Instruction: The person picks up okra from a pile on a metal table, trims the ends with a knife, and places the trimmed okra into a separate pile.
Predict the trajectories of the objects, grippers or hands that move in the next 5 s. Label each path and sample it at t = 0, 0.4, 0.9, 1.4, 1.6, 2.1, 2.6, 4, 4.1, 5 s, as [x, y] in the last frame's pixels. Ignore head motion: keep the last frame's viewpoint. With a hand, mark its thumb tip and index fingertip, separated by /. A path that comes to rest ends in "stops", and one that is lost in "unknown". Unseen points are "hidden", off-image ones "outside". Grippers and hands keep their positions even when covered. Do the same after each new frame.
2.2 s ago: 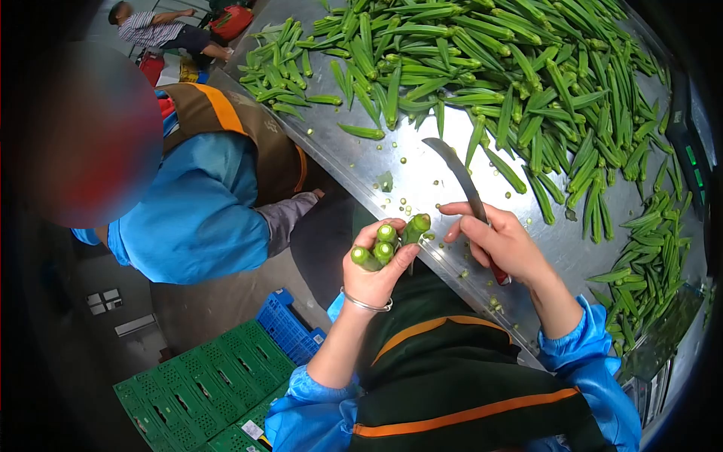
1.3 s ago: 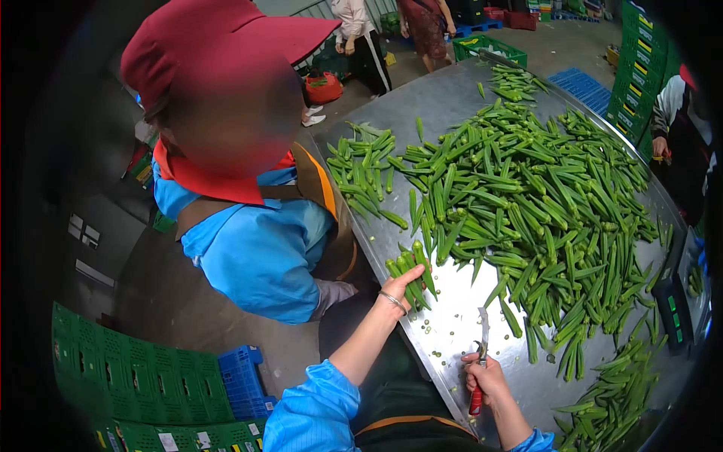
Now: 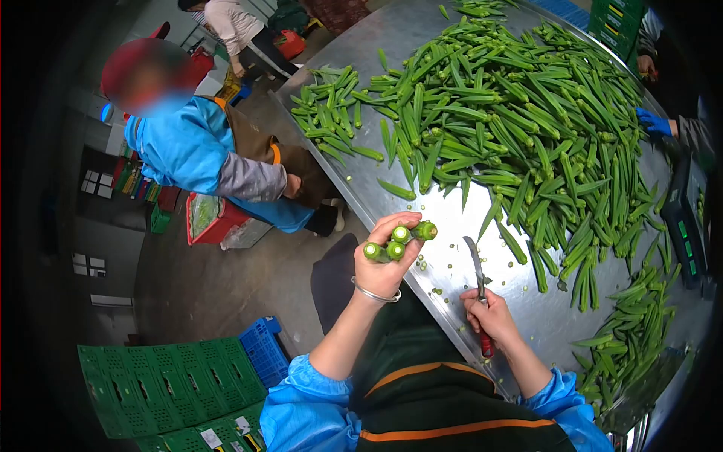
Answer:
curved knife with red handle: [481, 292] [489, 276] [465, 273] [483, 286] [547, 332] [496, 374] [529, 313] [532, 281] [531, 271] [478, 288]
bunch of green okra: [396, 242] [408, 247] [415, 276] [414, 263] [511, 260] hidden hidden hidden hidden hidden
bunch of green okra: hidden hidden hidden hidden hidden hidden [566, 122] [483, 198] [470, 213] [442, 308]
left hand: [423, 242]/[412, 222] [432, 255]/[426, 228] [437, 292]/[438, 263] [421, 256]/[418, 239] [525, 254]/[525, 248] [523, 158]/[529, 142] [554, 123]/[555, 106] [488, 209]/[491, 195] [482, 226]/[482, 210] [438, 318]/[460, 309]
right hand: [468, 302]/[464, 300] [477, 289]/[470, 278] [469, 281]/[461, 250] [472, 296]/[475, 313] [535, 326]/[530, 343] [496, 384]/[484, 399] [516, 318]/[504, 326] [525, 293]/[515, 280] [522, 290]/[514, 271] [494, 300]/[485, 272]

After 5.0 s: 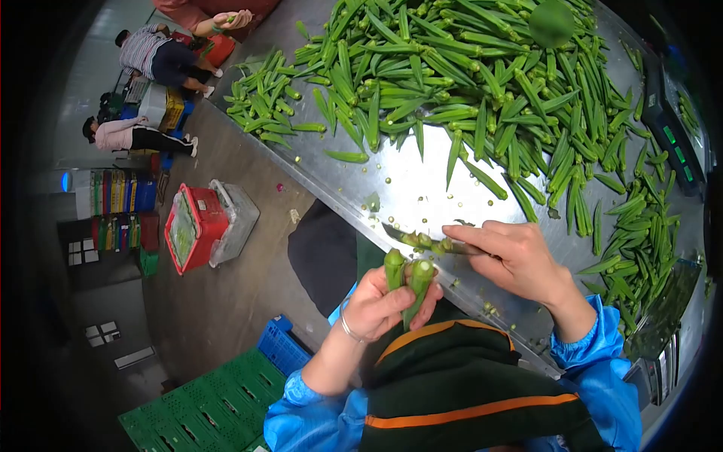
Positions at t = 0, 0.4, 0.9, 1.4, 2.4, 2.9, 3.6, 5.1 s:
curved knife with red handle: [450, 246] [446, 279] [526, 238] [511, 256] [524, 276] [496, 308] [484, 260] [481, 263]
bunch of green okra: [409, 282] [425, 291] [494, 225] hidden hidden hidden hidden hidden
bunch of green okra: hidden hidden hidden hidden hidden hidden [461, 55] [437, 259]
left hand: [406, 296]/[432, 278] [436, 302]/[451, 276] [496, 236]/[495, 222] [432, 185]/[486, 213] [402, 171]/[404, 164] [410, 114]/[405, 101] [452, 66]/[464, 36] [453, 274]/[448, 258]
right hand: [474, 255]/[453, 226] [474, 283]/[443, 249] [512, 256]/[505, 263] [503, 261]/[495, 286] [512, 307]/[508, 312] [500, 310]/[501, 335] [480, 277]/[479, 292] [490, 277]/[490, 250]

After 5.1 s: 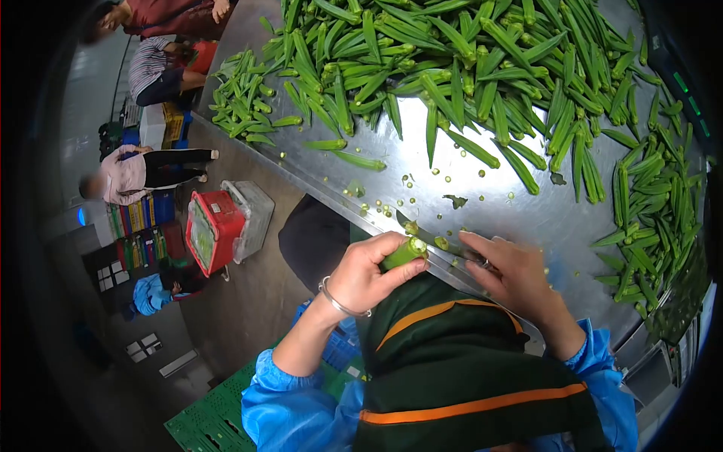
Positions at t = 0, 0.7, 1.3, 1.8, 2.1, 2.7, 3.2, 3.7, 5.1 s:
curved knife with red handle: [461, 252] [463, 217] [425, 232] [446, 240] [461, 224] [434, 212] [429, 211] [460, 215] [438, 230]
bunch of green okra: [404, 254] [373, 182] [385, 234] [298, 165] [331, 145] [354, 229] [368, 254] [327, 203] [390, 234]
single green okra pod: [325, 145] [325, 145] [325, 145] [325, 145] [335, 144] [375, 210] [394, 239] [333, 193] [423, 217]
left hand: [422, 270]/[418, 251] [388, 193]/[377, 169] [406, 247]/[400, 227] [315, 165]/[310, 147] [329, 151]/[327, 137] [377, 235]/[361, 207] [386, 259]/[375, 235] [329, 184]/[327, 160] [411, 242]/[392, 208]
right hand: [473, 267]/[469, 237] [467, 251]/[464, 223] [443, 247]/[426, 211] [441, 256]/[450, 249] [457, 246]/[465, 243] [443, 238]/[428, 205] [453, 232]/[437, 204] [459, 238]/[460, 239] [467, 242]/[442, 200]

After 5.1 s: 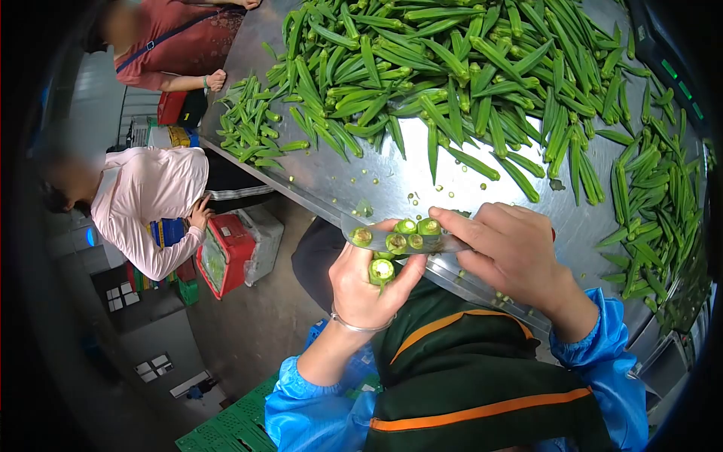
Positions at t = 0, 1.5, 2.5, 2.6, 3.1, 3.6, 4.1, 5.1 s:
curved knife with red handle: [441, 242] [562, 266] [515, 210] [510, 211] [512, 214] [528, 223] stops
bunch of green okra: hidden hidden [248, 117] [249, 100] [320, 120] [415, 141] [432, 118] [266, 138]
left hand: [417, 254]/[398, 224] [541, 132]/[538, 111] [250, 114]/[254, 111] [252, 101]/[254, 97] [322, 133]/[319, 97] [409, 134]/[414, 113] [438, 125]/[426, 102] [259, 110]/[259, 116]
right hand: [468, 251]/[442, 214] [536, 269]/[524, 269] [495, 223]/[490, 228] [490, 222]/[485, 227] [493, 221]/[485, 226] [510, 230]/[502, 231] stops

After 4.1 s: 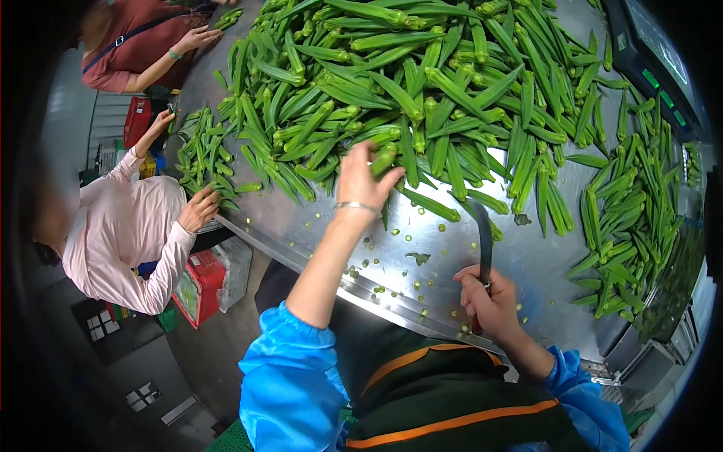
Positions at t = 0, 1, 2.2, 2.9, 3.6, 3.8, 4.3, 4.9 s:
curved knife with red handle: [485, 271] [483, 275] [466, 241] [468, 268] [481, 272] [435, 294] [418, 313] [410, 333]
bunch of green okra: [383, 162] [215, 191] [332, 280] [324, 251] [367, 246] [379, 287] [375, 318] [388, 342]
left hand: [390, 169]/[376, 144] [204, 162]/[206, 167] [350, 263]/[336, 238] [315, 232]/[315, 233] [397, 258]/[386, 221] [408, 305]/[396, 268] [400, 332]/[397, 312] [412, 359]/[420, 329]
right hand: [467, 279]/[460, 279] [465, 282]/[459, 282] [433, 248]/[422, 234] [439, 287]/[435, 270] [470, 288]/[459, 266] [449, 301]/[434, 268] [441, 315]/[416, 296] [436, 327]/[405, 311]

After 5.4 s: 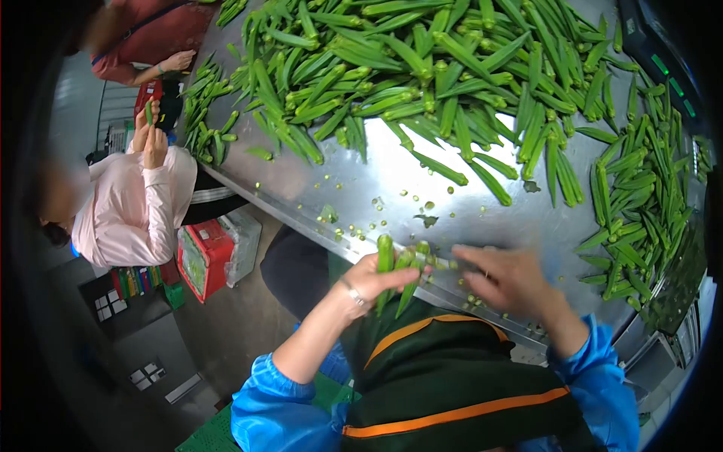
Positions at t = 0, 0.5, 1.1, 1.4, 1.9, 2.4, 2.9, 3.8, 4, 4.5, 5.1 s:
curved knife with red handle: [452, 266] [555, 265] [558, 235] [545, 233] [475, 237] [443, 226] [329, 210] [236, 185] [276, 195] [419, 298] [433, 256]
pair of green okra pods: hidden hidden hidden [451, 121] [264, 178] [263, 183] [228, 177] [200, 188] [202, 182] [261, 149] [264, 89]
left hand: [417, 276]/[421, 256] [461, 187]/[473, 166] [459, 96]/[461, 89] [448, 143]/[433, 137] [271, 162]/[280, 165] [262, 192]/[256, 179] [238, 183]/[237, 181] [205, 191]/[209, 189] [197, 179]/[207, 177] [273, 149]/[273, 147] [275, 92]/[261, 96]
right hand: [471, 279]/[462, 253] [534, 269]/[523, 262] [537, 240]/[526, 239] [528, 235]/[519, 236] [458, 244]/[453, 246] [427, 234]/[427, 238] [328, 232]/[323, 212] [243, 191]/[233, 175] [275, 212]/[277, 203] [403, 306]/[428, 312] [422, 273]/[433, 277]

